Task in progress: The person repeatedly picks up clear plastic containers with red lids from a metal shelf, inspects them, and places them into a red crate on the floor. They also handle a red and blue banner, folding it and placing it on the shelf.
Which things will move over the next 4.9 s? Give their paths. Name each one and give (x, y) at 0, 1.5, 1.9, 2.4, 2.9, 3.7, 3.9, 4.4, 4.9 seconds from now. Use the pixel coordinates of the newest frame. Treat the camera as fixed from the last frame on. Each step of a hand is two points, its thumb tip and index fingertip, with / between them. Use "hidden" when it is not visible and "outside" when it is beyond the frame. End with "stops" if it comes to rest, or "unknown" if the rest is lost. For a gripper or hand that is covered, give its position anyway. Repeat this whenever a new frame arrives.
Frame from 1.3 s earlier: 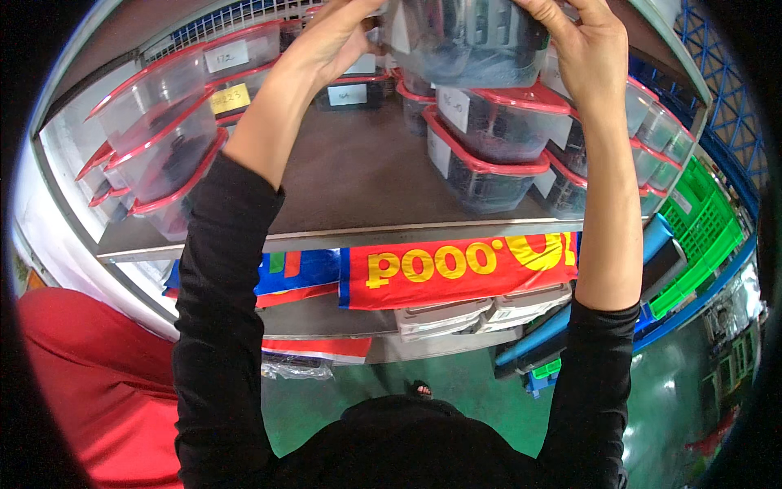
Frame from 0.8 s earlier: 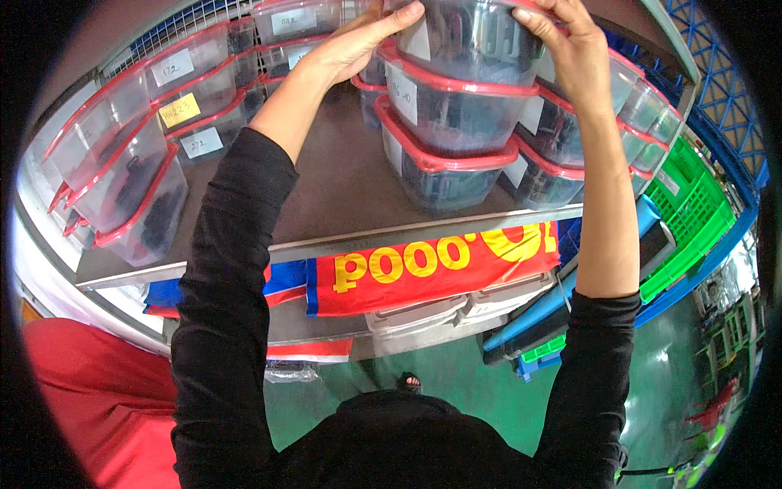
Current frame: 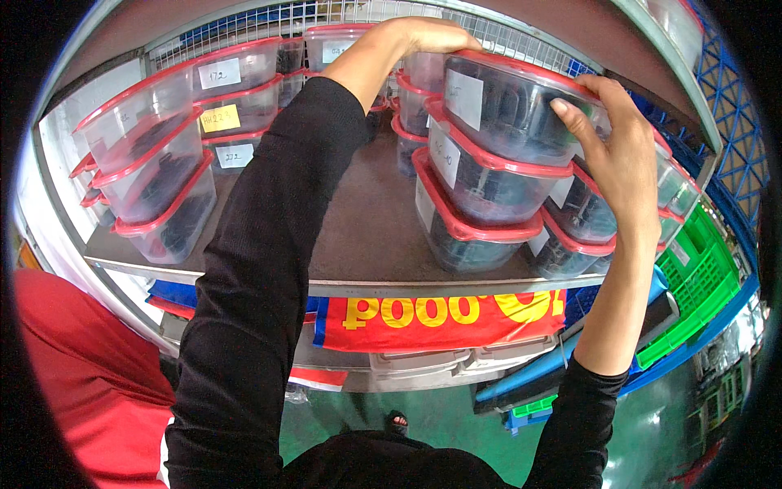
clear red-lidded container labeled 205: (513, 108) (495, 95) stops
stack of red-lidded containers labeled 254, 277, 048: (153, 171) (153, 171) (153, 171) (153, 171) (175, 169) (214, 151) (220, 153) (276, 158) (388, 152)
left hand: (479, 52)/(483, 58) (321, 230)/(336, 225) (217, 287)/(221, 274) (136, 275)/(129, 254) (203, 265)/(179, 228) (177, 202)/(190, 190) (179, 204)/(190, 193) (238, 204)/(239, 178) (343, 200)/(347, 169)
right hand: (561, 101)/(584, 84) (454, 125)/(475, 82) (364, 129)/(364, 124) (362, 117)/(361, 98) (198, 183)/(193, 159) (230, 210)/(241, 198) (246, 214)/(248, 196) (269, 237)/(277, 225) (342, 229)/(350, 223)

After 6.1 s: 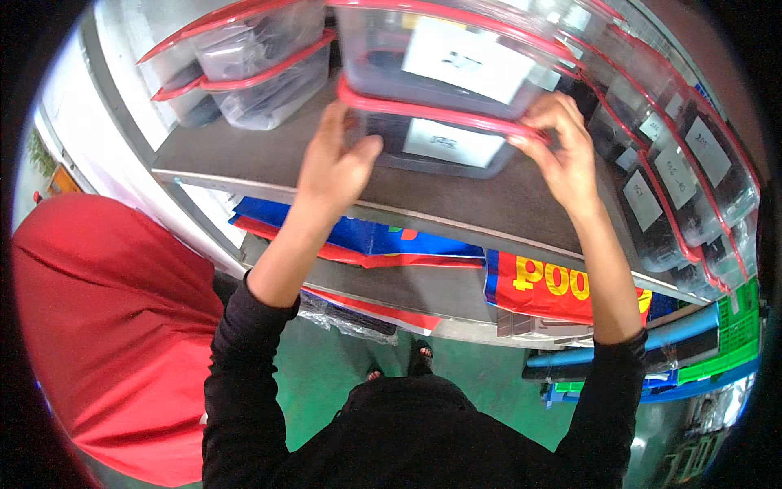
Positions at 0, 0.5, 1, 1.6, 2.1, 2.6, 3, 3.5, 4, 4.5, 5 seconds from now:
stack of red-lidded containers labeled 254, 277, 048: (446, 64) (391, 68) (377, 76) (390, 59) (387, 62) (372, 67) (356, 74) (354, 67) (396, 54) (345, 54) (345, 55)
stack of red-lidded containers labeled 172, 223, 272: (500, 21) (500, 21) (500, 21) (500, 21) (500, 21) (500, 21) (500, 21) (500, 21) (495, 30) (471, 26) (475, 27)
stack of red-lidded containers labeled 237, 164: hidden (534, 58) (540, 64) (552, 82) (552, 81) (540, 67) (536, 62) (538, 60) (548, 60) stops
clear container labeled 092 with black parts: hidden hidden (562, 16) (575, 31) (581, 21) (567, 13) (560, 11) (561, 10) (565, 12) (569, 14) (575, 17)
left hand: (371, 144)/(356, 98) (286, 134)/(292, 104) (282, 133)/(288, 112) (289, 125)/(296, 111) (289, 134)/(297, 118) (290, 133)/(292, 120) (285, 144)/(282, 124) (280, 136)/(278, 122) (347, 128)/(346, 103) (285, 141)/(285, 116) (290, 140)/(290, 116)
right hand: (507, 141)/(531, 128) (547, 59)/(553, 54) (548, 70)/(547, 63) (563, 95)/(563, 85) (552, 112)/(562, 81) (542, 89)/(547, 62) (538, 79)/(541, 57) (543, 67)/(541, 54) (471, 65)/(472, 52) (460, 65)/(468, 48) (463, 72)/(472, 55)

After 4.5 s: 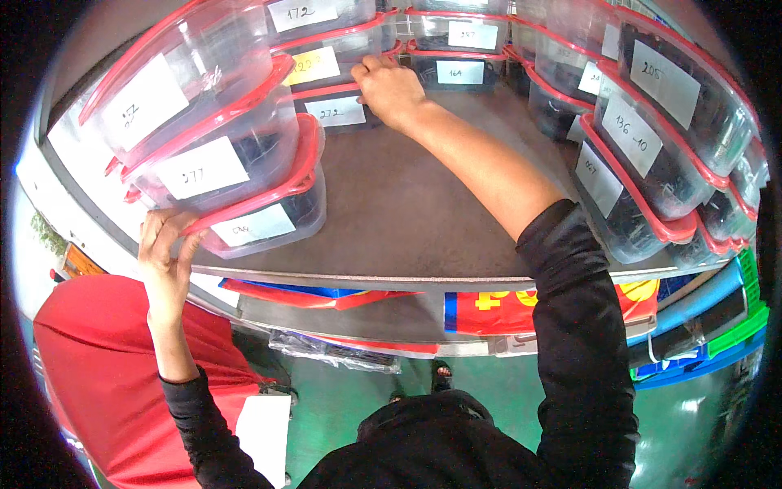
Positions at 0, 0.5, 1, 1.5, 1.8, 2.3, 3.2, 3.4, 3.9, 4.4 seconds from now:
clear container labeled 092 with black parts: outside outside outside outside outside outside (454, 193) (442, 173) (455, 197) (442, 196)
red plastic lid of container 092: hidden hidden outside outside outside outside (464, 133) (448, 100) (448, 148) (433, 138)
left hand: (199, 235)/(189, 218) (200, 234)/(191, 218) (232, 283)/(216, 267) (367, 273)/(376, 252) (361, 269)/(374, 255) (362, 268)/(368, 244) (412, 266)/(336, 161) (429, 257)/(337, 135) (414, 269)/(345, 168) (426, 255)/(355, 161)
right hand: (361, 96)/(362, 76) (359, 104)/(362, 83) outside outside outside outside (502, 233)/(508, 195) (509, 191)/(504, 145) (530, 207)/(505, 167) (507, 215)/(499, 169)

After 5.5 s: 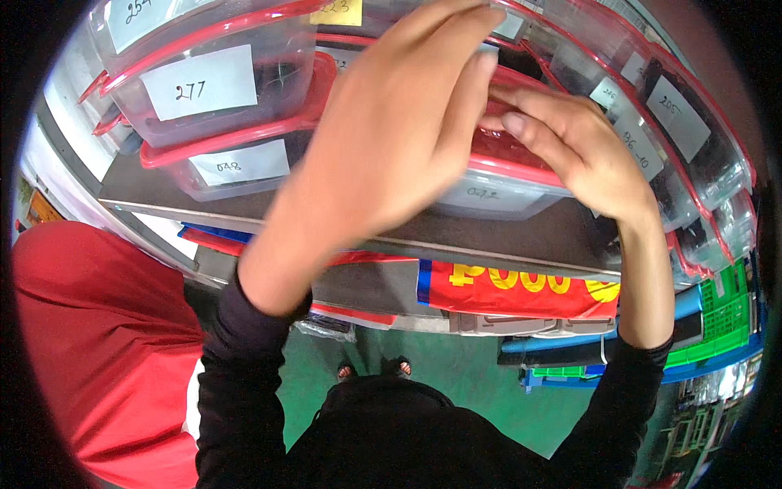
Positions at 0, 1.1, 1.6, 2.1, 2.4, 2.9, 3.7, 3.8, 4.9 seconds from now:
stack of red-lidded containers labeled 254, 277, 048: (214, 83) (214, 83) (214, 83) (214, 83) (214, 83) (214, 83) (214, 83) (214, 83) (479, 66)
clear container labeled 092 with black parts: (491, 177) (481, 164) (481, 162) outside outside outside outside outside hidden
red plastic lid of container 092: (507, 128) (497, 117) (505, 111) (501, 10) outside outside outside outside hidden
left hand: (486, 70)/(490, 14) (458, 88)/(451, 63) (477, 59)/(482, 16) (335, 239)/(362, 208) (344, 219)/(364, 192) (337, 227)/(358, 207) (335, 229)/(349, 205) (321, 233)/(330, 209) (390, 83)/(365, 65)
right hand: (508, 126)/(492, 109) (495, 191)/(501, 151) (506, 169)/(516, 135) outside outside outside outside outside unknown

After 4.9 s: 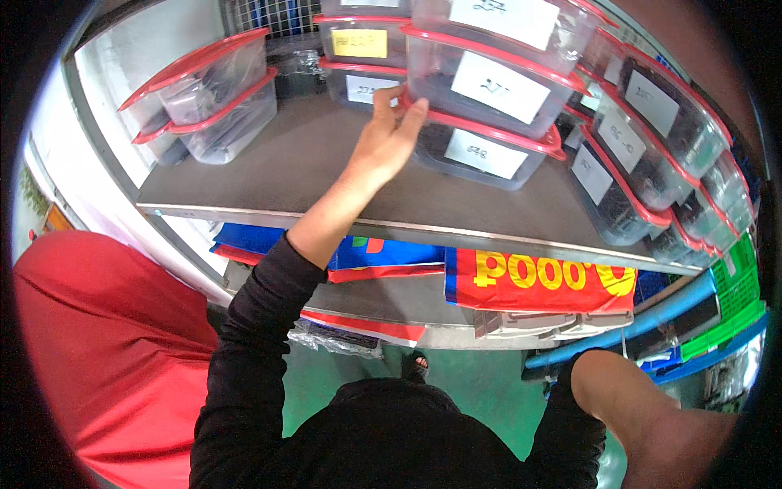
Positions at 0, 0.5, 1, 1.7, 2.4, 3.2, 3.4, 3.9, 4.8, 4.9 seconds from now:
stack of red-lidded containers labeled 254, 277, 048: (491, 88) (512, 85) (520, 68) (507, 60) (454, 48) stops
stack of red-lidded containers labeled 172, 223, 272: (364, 44) (364, 44) (364, 44) (364, 44) (348, 49) (491, 109) (510, 110) (515, 99) (527, 95) (520, 98)
left hand: (425, 104)/(401, 91) (472, 128)/(423, 88) (485, 95)/(442, 68) (478, 87)/(442, 63) (342, 169)/(332, 125) (483, 211)/(461, 147) (490, 217)/(476, 153) (484, 216)/(470, 147) stops

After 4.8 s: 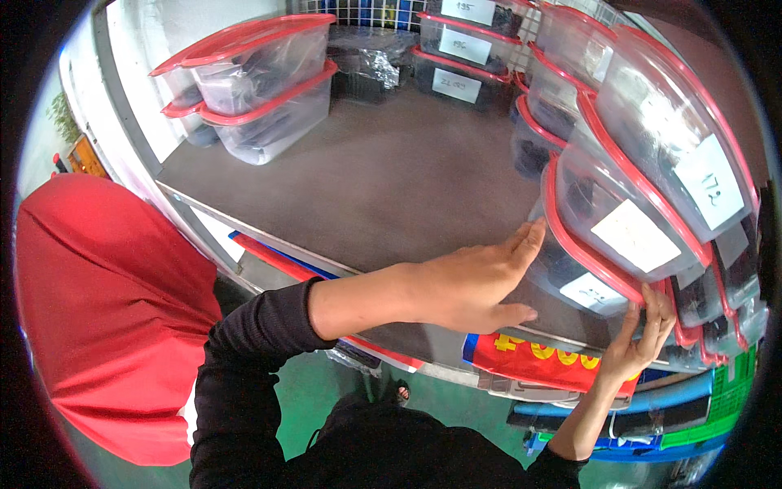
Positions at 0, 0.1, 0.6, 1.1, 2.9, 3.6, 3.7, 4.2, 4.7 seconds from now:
stack of red-lidded containers labeled 172, 223, 272: (633, 218) (628, 218) (628, 210) (659, 261) (602, 272) stops
left hand: (527, 313)/(532, 223) (526, 312)/(533, 220) (477, 307)/(512, 241) (366, 287)/(402, 241) (317, 181)/(318, 173) (324, 179)/(331, 170) (316, 178)/(324, 168) (350, 290)/(363, 273) (522, 392)/(539, 383)
right hand: (635, 302)/(646, 284) (635, 302)/(645, 284) (620, 300)/(633, 280) (586, 271)/(593, 249) (483, 71)/(480, 57) (289, 325)/(281, 304) (359, 365)/(352, 345) (435, 453)/(439, 449) outside

